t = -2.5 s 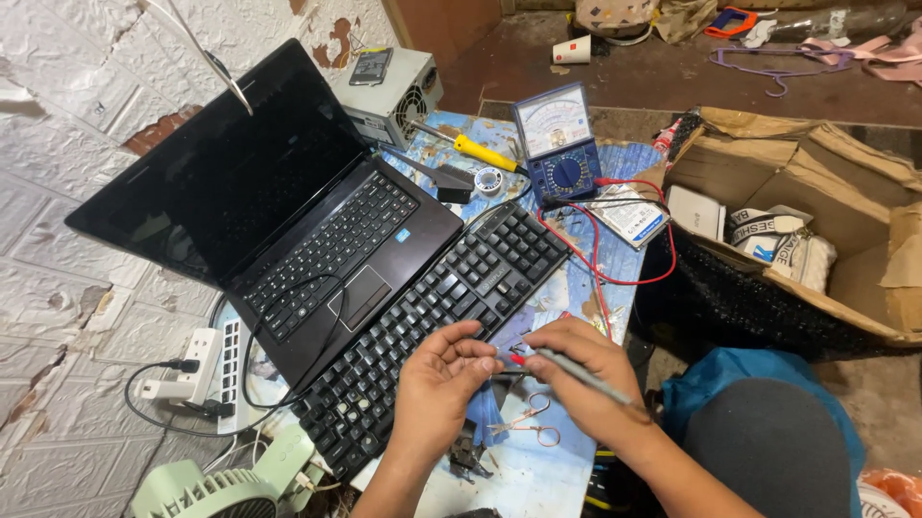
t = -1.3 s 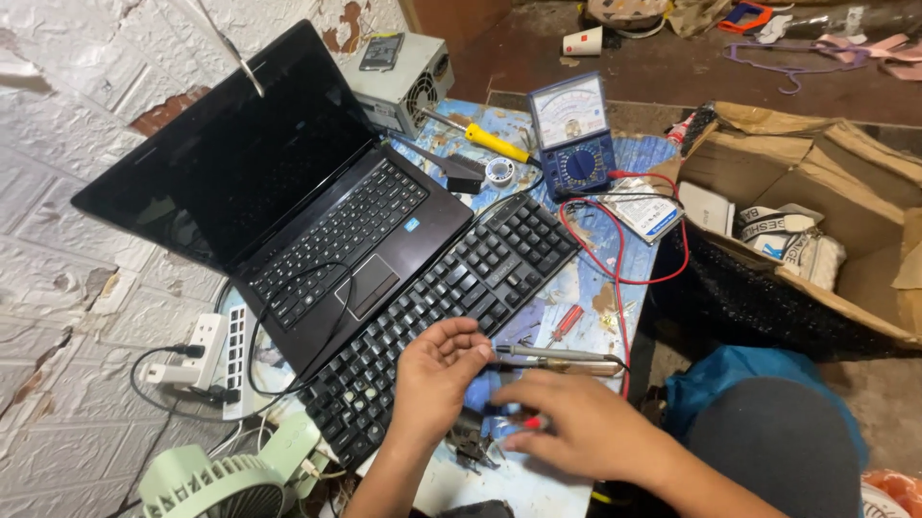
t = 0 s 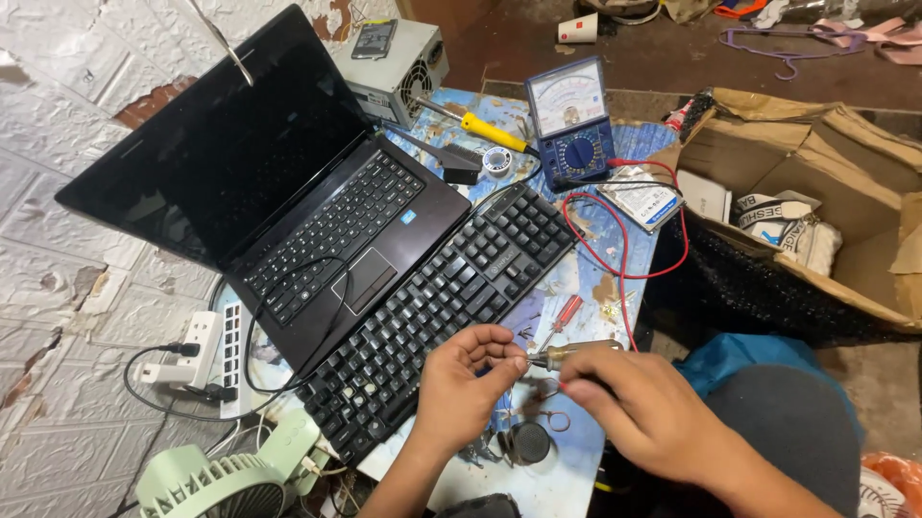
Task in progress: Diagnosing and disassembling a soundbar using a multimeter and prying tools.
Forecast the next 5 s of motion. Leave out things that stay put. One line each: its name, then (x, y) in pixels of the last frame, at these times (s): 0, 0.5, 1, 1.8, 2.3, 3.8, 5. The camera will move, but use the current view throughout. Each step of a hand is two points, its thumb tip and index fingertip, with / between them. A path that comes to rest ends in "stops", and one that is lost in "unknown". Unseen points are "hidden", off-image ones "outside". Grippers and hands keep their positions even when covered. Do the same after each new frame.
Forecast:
black-tipped multimeter probe: (568, 351) hidden hidden hidden hidden (588, 343) (577, 348)
tiny electronic component: (521, 358) (493, 363) hidden hidden (516, 354) stops
left hand: (523, 362)/(514, 341) (511, 372)/(516, 337) (511, 370)/(517, 330) (509, 368)/(514, 328) (515, 361)/(510, 357) stops
right hand: (572, 386)/(565, 387) (514, 375)/(489, 352) (514, 369)/(494, 351) (516, 369)/(494, 345) (528, 365)/(520, 355) (525, 366)/(515, 356) (542, 378)/(532, 350)

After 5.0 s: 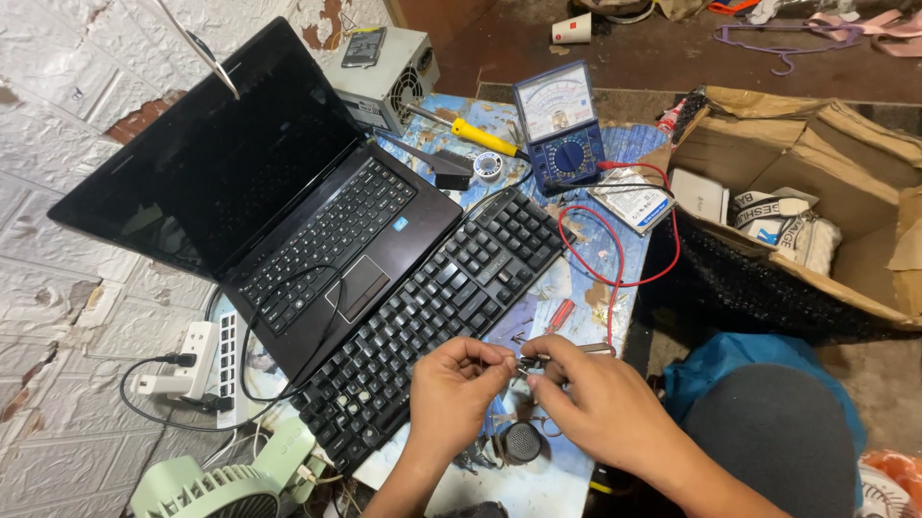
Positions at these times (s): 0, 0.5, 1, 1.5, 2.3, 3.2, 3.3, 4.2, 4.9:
red-tipped multimeter probe: hidden (554, 421) (574, 415) (580, 411) (618, 339) (602, 155) (596, 158) (590, 161) (631, 162)
black-tipped multimeter probe: (571, 353) (562, 363) (562, 363) (562, 363) (549, 348) (539, 321) stops
small round black speaker: (521, 442) (521, 442) (534, 432) (530, 432) (525, 420) stops
tiny electronic component: (514, 366) (509, 360) (506, 362) (506, 360) (499, 350) (487, 338) stops
left hand: (512, 363)/(500, 364) (505, 357)/(493, 358) (502, 355)/(490, 355) (502, 355)/(490, 355) (497, 351)/(494, 347) (483, 343)/(483, 340) stops
right hand: (535, 384)/(526, 356) (519, 473)/(514, 414) (544, 438)/(521, 412) (549, 420)/(522, 410) (579, 340)/(573, 331) (573, 163)/(583, 149) (563, 173)/(578, 151) (579, 164)/(571, 153) (599, 152)/(601, 139)

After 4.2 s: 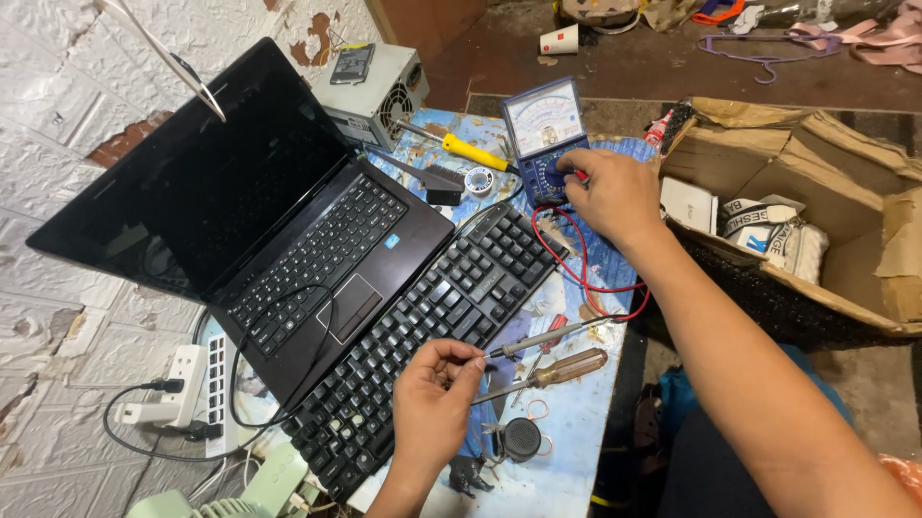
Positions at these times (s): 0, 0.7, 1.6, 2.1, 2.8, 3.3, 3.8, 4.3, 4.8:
red-tipped multimeter probe: (581, 176) (622, 178) (545, 359) (543, 366) hidden hidden hidden hidden hidden
black-tipped multimeter probe: (537, 340) (538, 342) (517, 348) (515, 356) hidden hidden hidden (525, 360) (531, 358)
left hand: (480, 362)/(479, 360) (482, 362)/(479, 359) (488, 368)/(475, 342) (491, 367)/(478, 344) (484, 382)/(474, 336) (484, 383)/(475, 338) (490, 376)/(476, 338) (492, 366)/(473, 334) (491, 366)/(472, 333)
right hand: (570, 179)/(562, 167) (590, 169)/(591, 155) (528, 359)/(514, 339) (526, 367)/(511, 346) (482, 382)/(454, 366) (479, 379)/(450, 371) (478, 375)/(445, 367) (517, 317)/(497, 306) (523, 310)/(491, 291)

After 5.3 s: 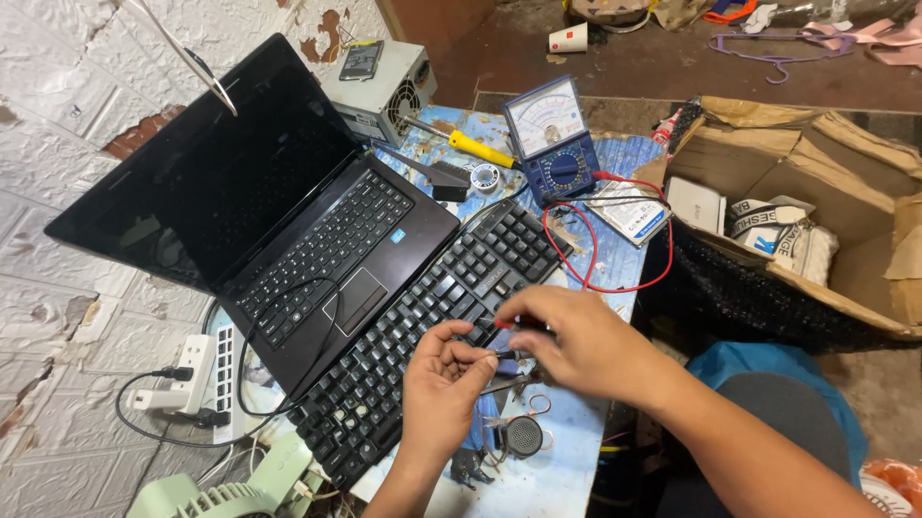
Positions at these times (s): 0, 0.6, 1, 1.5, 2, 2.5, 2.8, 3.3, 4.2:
red-tipped multimeter probe: (519, 324) (473, 359) (473, 354) (500, 331) (519, 350) (521, 343) (522, 342) hidden hidden
black-tipped multimeter probe: (519, 354) (517, 353) (516, 353) (514, 352) (522, 338) (531, 321) (537, 311) (493, 344) (495, 341)
right hand: (508, 340)/(502, 322) (501, 355)/(481, 366) (491, 350)/(487, 362) (508, 341)/(508, 329) (523, 354)/(524, 347) (519, 351)/(515, 338) (528, 322)/(523, 307) (524, 344)/(500, 350) (520, 341)/(498, 342)

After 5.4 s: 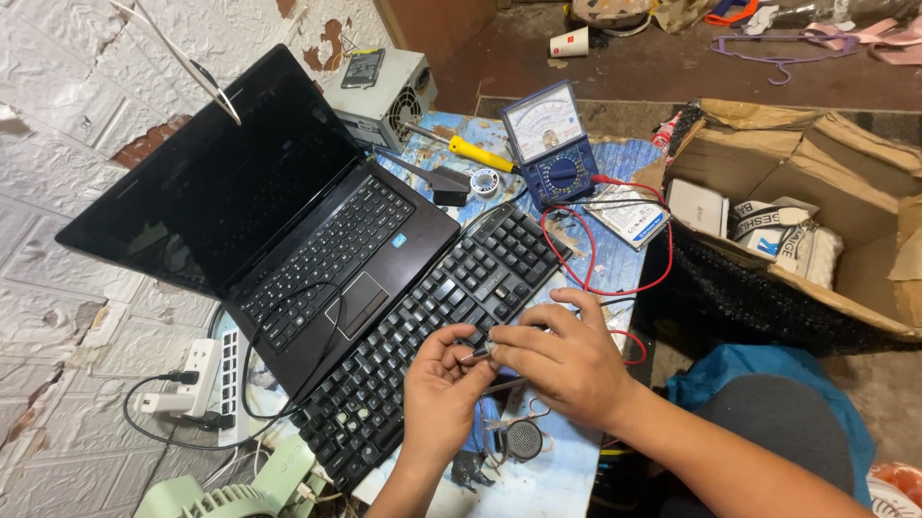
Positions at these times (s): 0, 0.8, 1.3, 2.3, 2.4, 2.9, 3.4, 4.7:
red-tipped multimeter probe: hidden hidden hidden hidden hidden (520, 351) (525, 319) (519, 320)
black-tipped multimeter probe: (490, 347) (504, 345) (500, 345) (500, 344) (504, 342) (533, 373) (520, 347) (526, 344)
tiny electronic component: (477, 358) (486, 355) (487, 356) (487, 355) (490, 355) stops
right hand: (515, 354)/(498, 356) (526, 351)/(510, 348) (526, 354)/(512, 354) (524, 352)/(508, 349) (530, 349)/(512, 346) (545, 361)/(542, 358) (542, 344)/(526, 337) (529, 348)/(521, 333)

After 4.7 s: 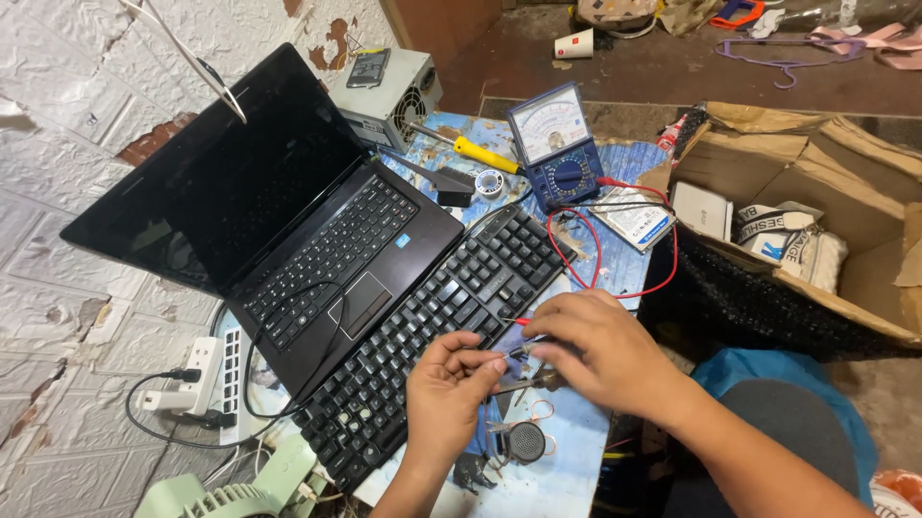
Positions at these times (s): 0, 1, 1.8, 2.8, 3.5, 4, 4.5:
red-tipped multimeter probe: (523, 322) (499, 349) (499, 348) (502, 351) (501, 346) (608, 173) (574, 175)
black-tipped multimeter probe: (530, 347) (523, 366) (523, 367) (523, 368) (523, 365) (566, 360) (564, 360)
right hand: (533, 351)/(525, 336) (525, 348)/(506, 345) (523, 349)/(505, 346) (529, 352)/(511, 346) (524, 348)/(507, 342) (607, 179)/(601, 172) (595, 176)/(570, 167)

